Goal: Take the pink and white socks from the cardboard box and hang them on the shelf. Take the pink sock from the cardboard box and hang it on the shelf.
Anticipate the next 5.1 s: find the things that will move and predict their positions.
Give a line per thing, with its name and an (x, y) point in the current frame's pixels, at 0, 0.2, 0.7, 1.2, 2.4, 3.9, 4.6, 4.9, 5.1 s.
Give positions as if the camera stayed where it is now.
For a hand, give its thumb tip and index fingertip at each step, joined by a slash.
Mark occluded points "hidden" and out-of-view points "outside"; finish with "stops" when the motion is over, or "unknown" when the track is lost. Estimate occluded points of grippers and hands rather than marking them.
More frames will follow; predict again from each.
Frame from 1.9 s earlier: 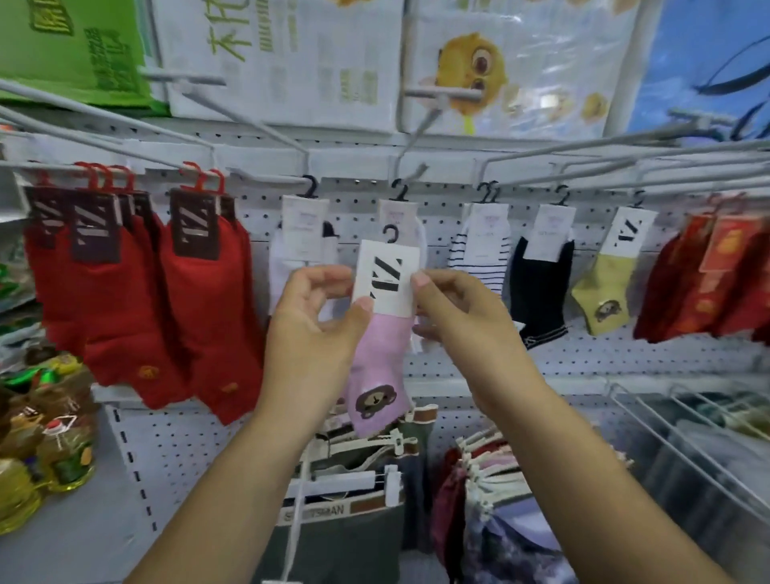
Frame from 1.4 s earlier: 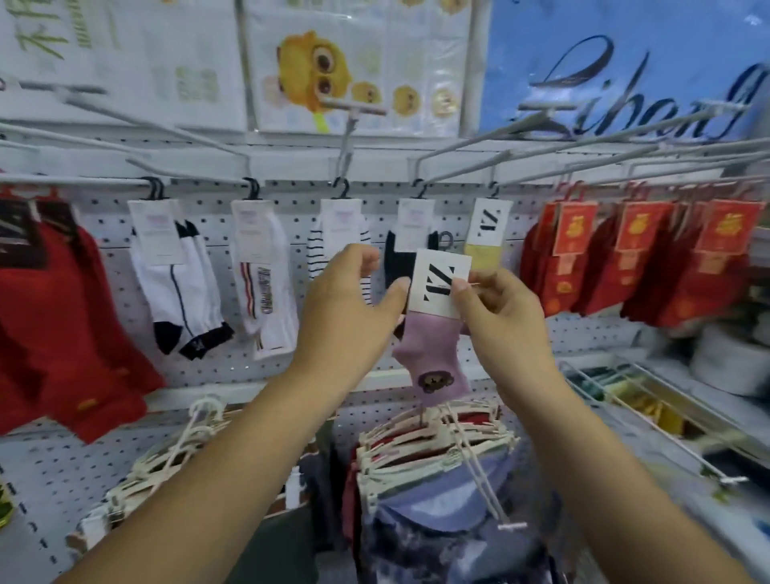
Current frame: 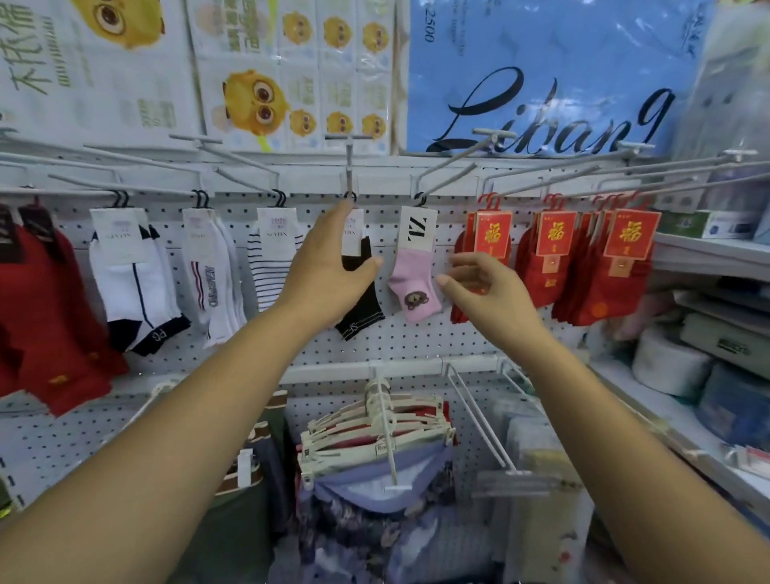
left hand: (377, 255)/(348, 198) (370, 352)/(357, 303) outside outside outside outside outside outside outside
right hand: (441, 278)/(448, 261) (445, 379)/(454, 349) outside outside outside outside outside unknown

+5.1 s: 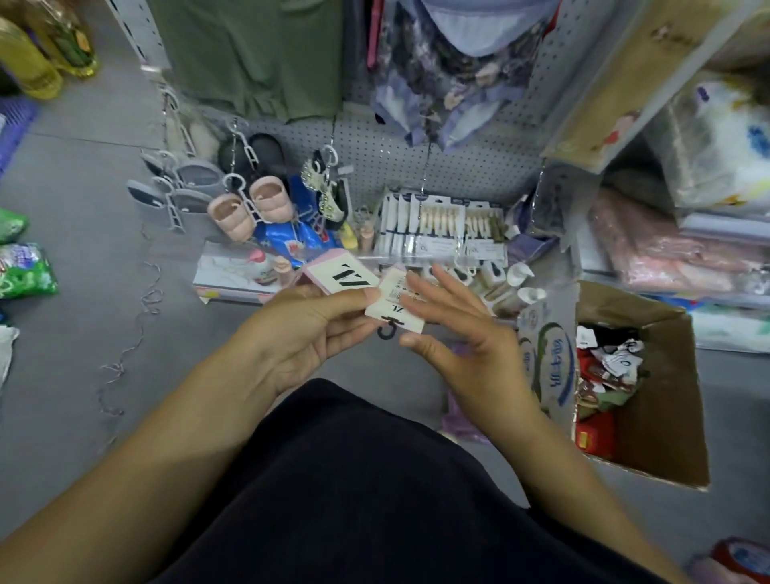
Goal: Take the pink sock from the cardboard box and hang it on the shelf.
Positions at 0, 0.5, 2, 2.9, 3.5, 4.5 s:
pink bear sock with white label: (395, 301) (366, 318) outside outside hidden hidden
pink bear sock with white label: (339, 273) (288, 257) outside outside outside outside
left hand: (379, 292)/(379, 285) (297, 279)/(309, 268) outside outside outside unknown
right hand: (401, 340)/(403, 292) (397, 283)/(394, 267) outside outside outside outside

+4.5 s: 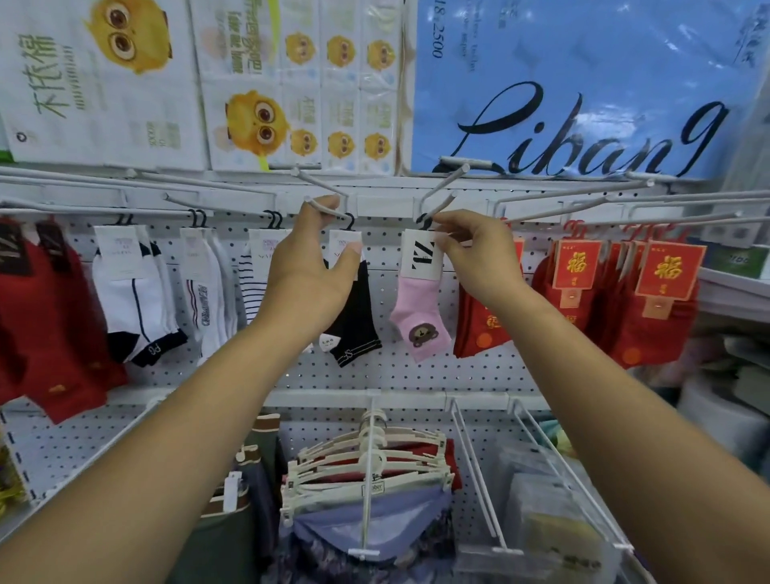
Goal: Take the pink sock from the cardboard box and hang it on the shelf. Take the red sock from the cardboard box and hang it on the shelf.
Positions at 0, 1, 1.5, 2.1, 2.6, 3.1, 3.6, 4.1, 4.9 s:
pink bear sock with white label: (420, 295) (414, 316) stops
left hand: (356, 241)/(339, 200) outside outside outside outside outside outside outside unknown
right hand: (443, 239)/(433, 219) outside unknown

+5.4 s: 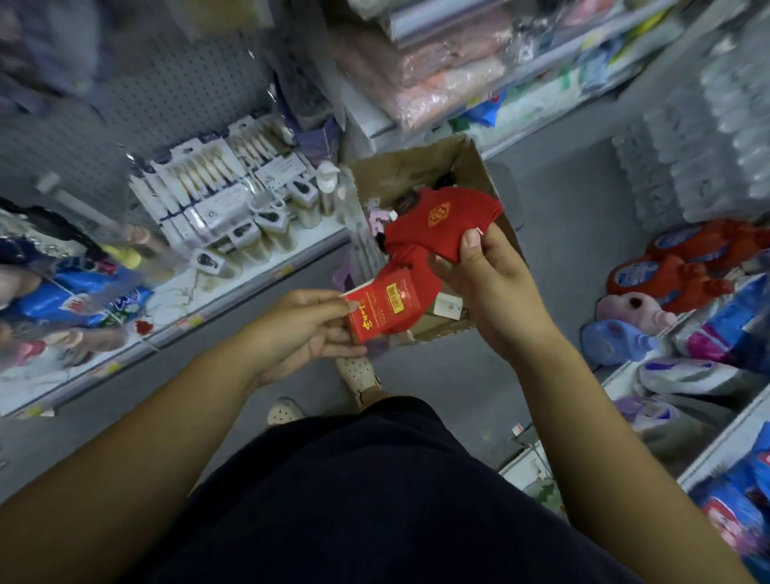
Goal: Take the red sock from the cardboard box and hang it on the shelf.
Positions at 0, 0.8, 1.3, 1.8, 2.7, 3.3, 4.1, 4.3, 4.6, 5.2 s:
red sock with brown label and gold diamond emblem: (436, 223) outside outside outside hidden hidden hidden hidden hidden hidden
red sock with red and gold label: (397, 293) (40, 310) (16, 304) outside hidden hidden hidden hidden hidden hidden
left hand: (357, 309)/(367, 309) outside outside outside unknown
right hand: (460, 235)/(441, 221) (96, 446)/(97, 404) outside outside unknown

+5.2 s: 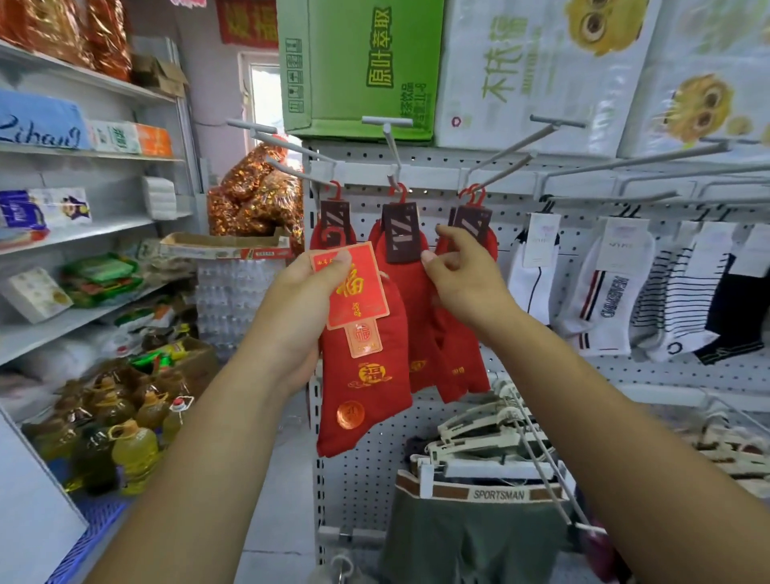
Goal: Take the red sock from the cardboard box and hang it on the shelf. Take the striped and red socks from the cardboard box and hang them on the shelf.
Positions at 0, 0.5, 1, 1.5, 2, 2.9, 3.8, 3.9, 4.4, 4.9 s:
red sock with red and gold label: (361, 343) (546, 367) outside outside outside outside hidden hidden hidden hidden
left hand: (346, 255)/(361, 258) (528, 272)/(538, 284) outside outside outside outside outside outside outside outside
right hand: (425, 251)/(432, 230) (577, 306)/(576, 295) outside outside outside outside outside outside unknown

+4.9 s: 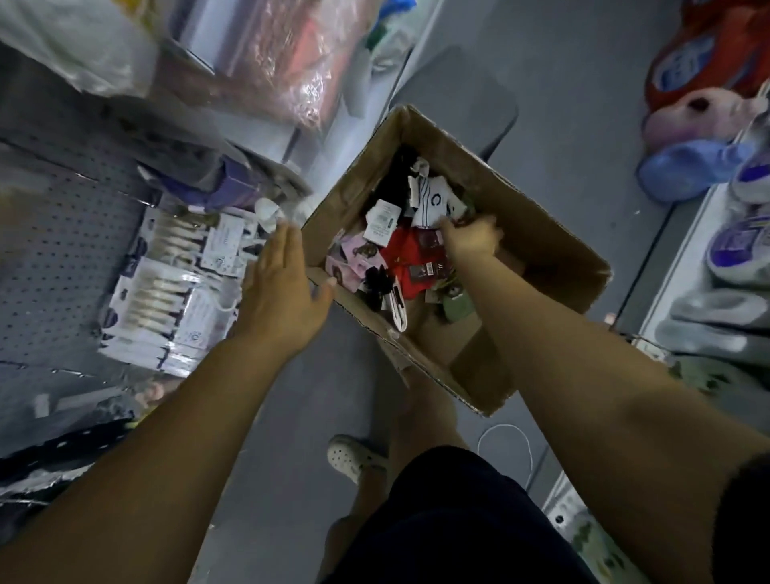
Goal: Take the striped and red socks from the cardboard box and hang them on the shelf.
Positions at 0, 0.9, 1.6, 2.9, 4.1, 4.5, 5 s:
white sock with black stripes: (433, 201) (453, 227) (452, 323) outside hidden hidden hidden
red sock with brown label and gold crown emblem: (416, 243) (430, 267) (505, 378) outside hidden hidden hidden
left hand: (330, 275)/(288, 220) (365, 280)/(359, 282) (435, 323)/(415, 348) outside unknown
right hand: (438, 217)/(474, 220) (463, 243)/(463, 260) (499, 366)/(500, 356) outside unknown

